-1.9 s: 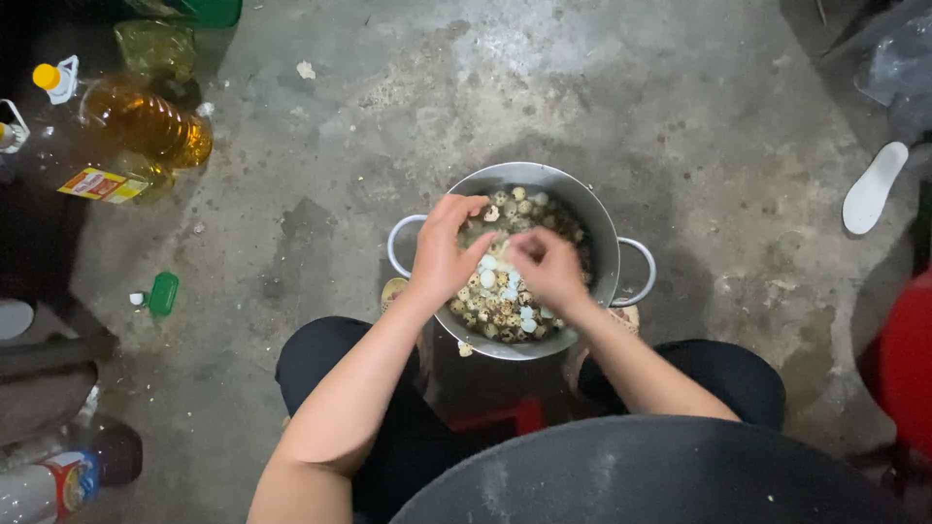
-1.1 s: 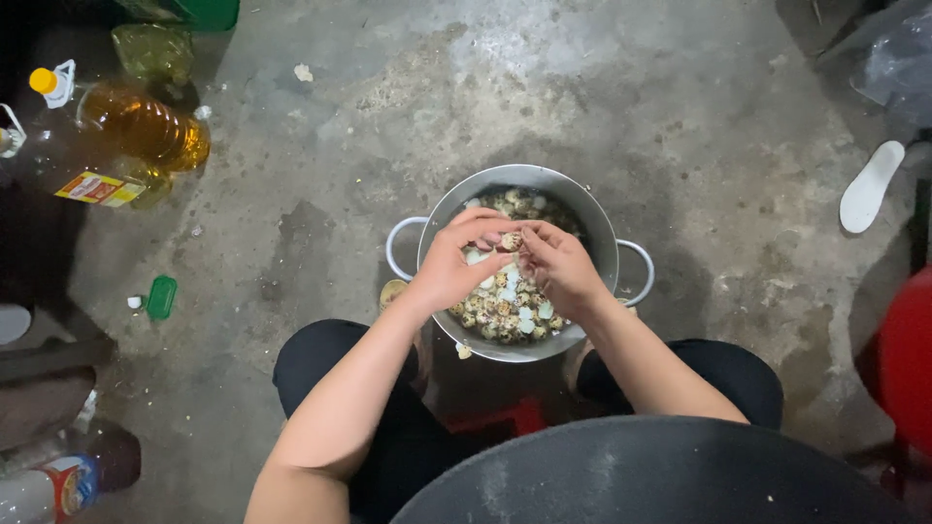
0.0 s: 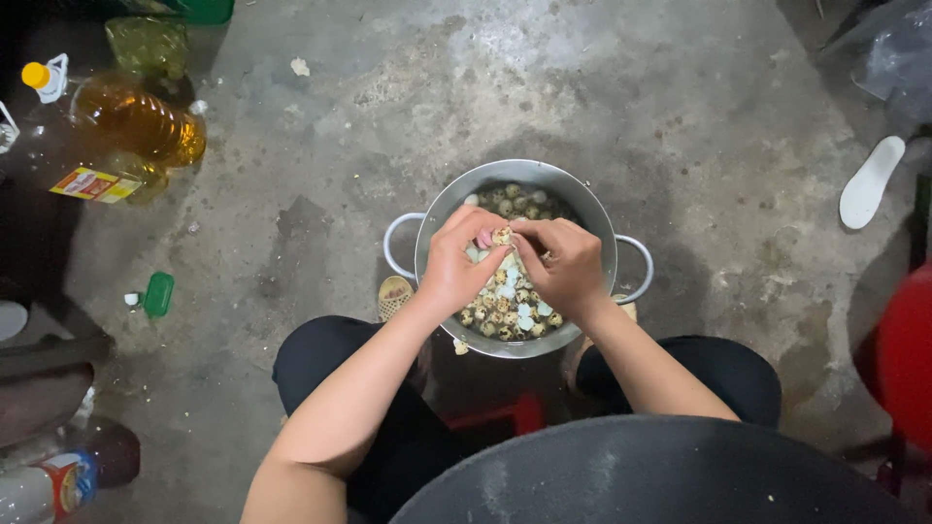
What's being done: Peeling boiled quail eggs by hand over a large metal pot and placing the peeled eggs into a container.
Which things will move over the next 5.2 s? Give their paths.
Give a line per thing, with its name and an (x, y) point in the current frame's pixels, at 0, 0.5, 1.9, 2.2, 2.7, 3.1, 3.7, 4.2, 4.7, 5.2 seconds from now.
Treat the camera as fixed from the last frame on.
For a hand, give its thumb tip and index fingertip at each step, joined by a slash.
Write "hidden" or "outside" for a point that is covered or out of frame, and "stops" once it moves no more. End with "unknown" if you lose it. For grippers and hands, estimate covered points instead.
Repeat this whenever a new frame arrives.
left hand: (510, 245)/(508, 223) (509, 242)/(506, 222) (514, 245)/(506, 223) (512, 246)/(502, 224) (508, 249)/(509, 227) (513, 244)/(502, 224) (509, 237)/(497, 230) (509, 244)/(493, 230) (506, 244)/(494, 236) (512, 247)/(499, 217)
right hand: (513, 233)/(508, 232) (523, 228)/(512, 227) (536, 221)/(528, 222) (510, 236)/(510, 230) (520, 233)/(517, 238) (536, 220)/(532, 226) (512, 233)/(512, 229) (516, 233)/(509, 230) (517, 233)/(509, 231) (533, 222)/(524, 214)

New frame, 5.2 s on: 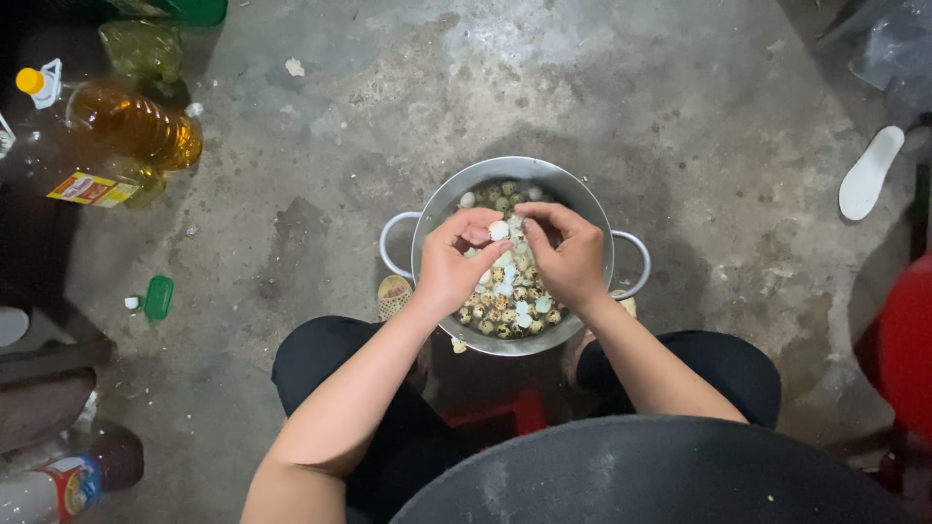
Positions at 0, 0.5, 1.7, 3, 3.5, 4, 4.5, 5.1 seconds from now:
right hand: (527, 218)/(518, 211) (523, 220)/(511, 220) (502, 235)/(509, 219) (532, 216)/(518, 219) (514, 224)/(510, 219) (516, 221)/(516, 222) (523, 219)/(514, 225) (528, 215)/(517, 223)

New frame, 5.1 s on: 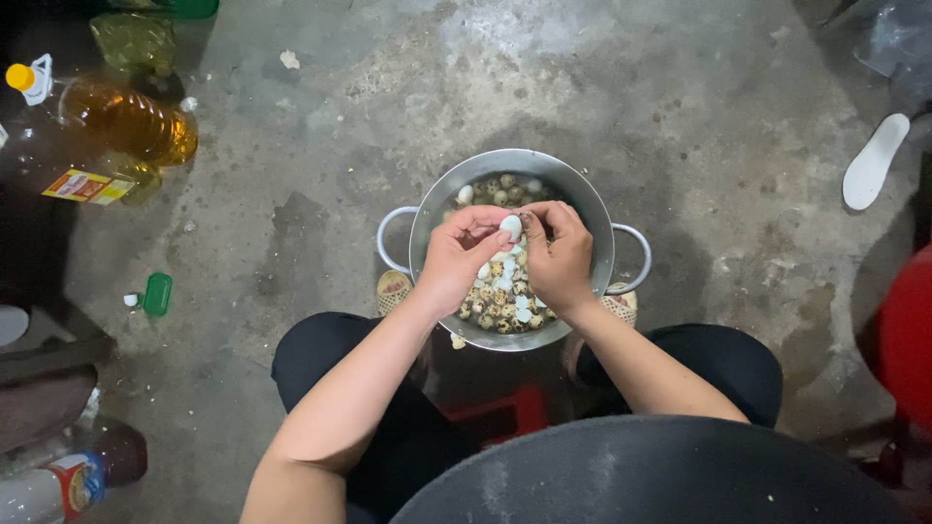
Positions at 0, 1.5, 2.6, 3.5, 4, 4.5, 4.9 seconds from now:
left hand: (511, 232)/(508, 212) (459, 279)/(461, 274) (479, 236)/(474, 221) (501, 241)/(497, 219) (509, 246)/(506, 225) (506, 240)/(494, 229) (506, 240)/(496, 221)
right hand: (528, 209)/(516, 217) (529, 208)/(532, 220) (469, 303)/(471, 293) (502, 233)/(506, 225) (516, 222)/(517, 232) (510, 229)/(503, 227) (523, 215)/(514, 217)

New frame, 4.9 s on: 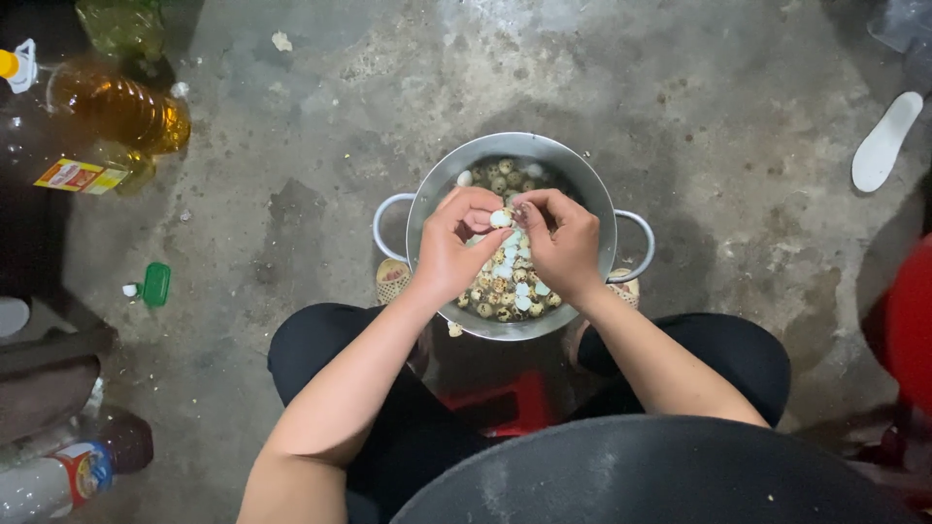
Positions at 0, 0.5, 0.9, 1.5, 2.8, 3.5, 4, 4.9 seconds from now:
left hand: (508, 227)/(497, 207) (511, 233)/(503, 210) (509, 229)/(500, 202) (509, 228)/(504, 196) (509, 225)/(508, 192) (511, 229)/(498, 205) stops
right hand: (525, 201)/(515, 203) (523, 200)/(516, 203) (515, 206)/(513, 208) (513, 207)/(511, 205) (524, 199)/(516, 200) (505, 213)/(506, 208) (536, 196)/(523, 199) (520, 199)/(514, 202)

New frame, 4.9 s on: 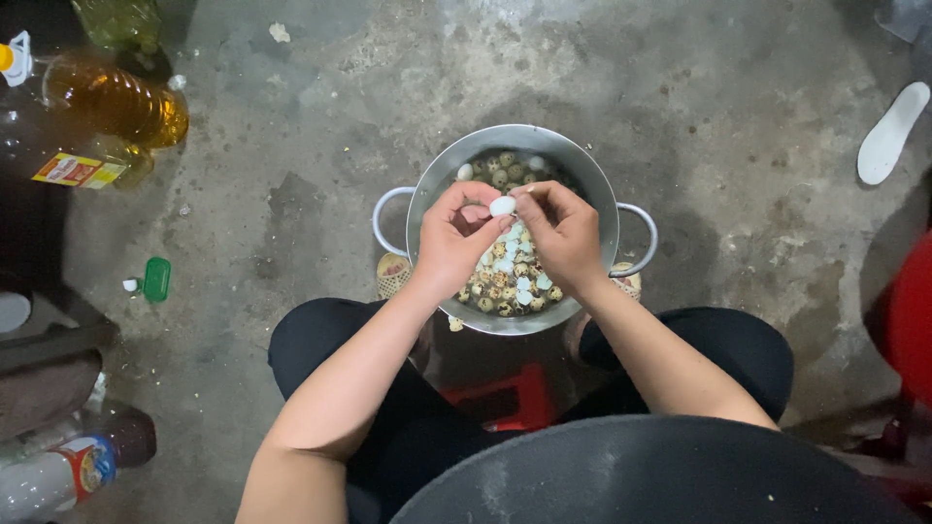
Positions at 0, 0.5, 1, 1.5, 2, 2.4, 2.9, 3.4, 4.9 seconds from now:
left hand: (507, 216)/(499, 196) (507, 215)/(504, 194) (512, 215)/(508, 195) (489, 204)/(505, 192) (490, 205)/(504, 194) (457, 179)/(478, 175) (464, 264)/(463, 265) (489, 234)/(493, 215) (506, 225)/(509, 195)
right hand: (520, 193)/(514, 195) (531, 189)/(518, 195) (528, 195)/(515, 197) (567, 174)/(550, 181) (528, 191)/(521, 198) (523, 208)/(534, 218) (505, 279)/(504, 268) (497, 229)/(505, 220) (510, 226)/(505, 216)

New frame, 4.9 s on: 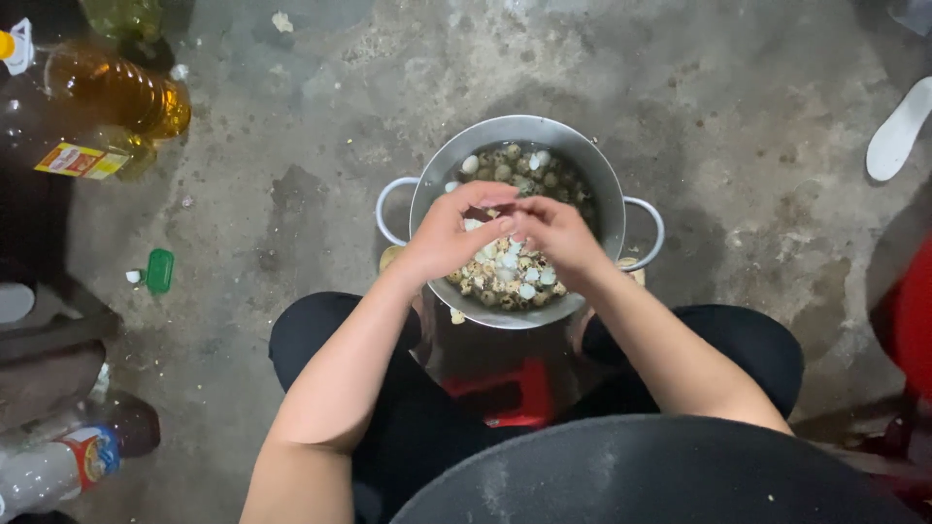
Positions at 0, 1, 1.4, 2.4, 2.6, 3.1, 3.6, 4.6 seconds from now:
right hand: (515, 220)/(509, 209) (531, 200)/(527, 206) (524, 202)/(519, 205) (535, 202)/(529, 199) (517, 202)/(515, 199) (532, 194)/(523, 197) (531, 197)/(523, 198) (522, 199)/(516, 201)

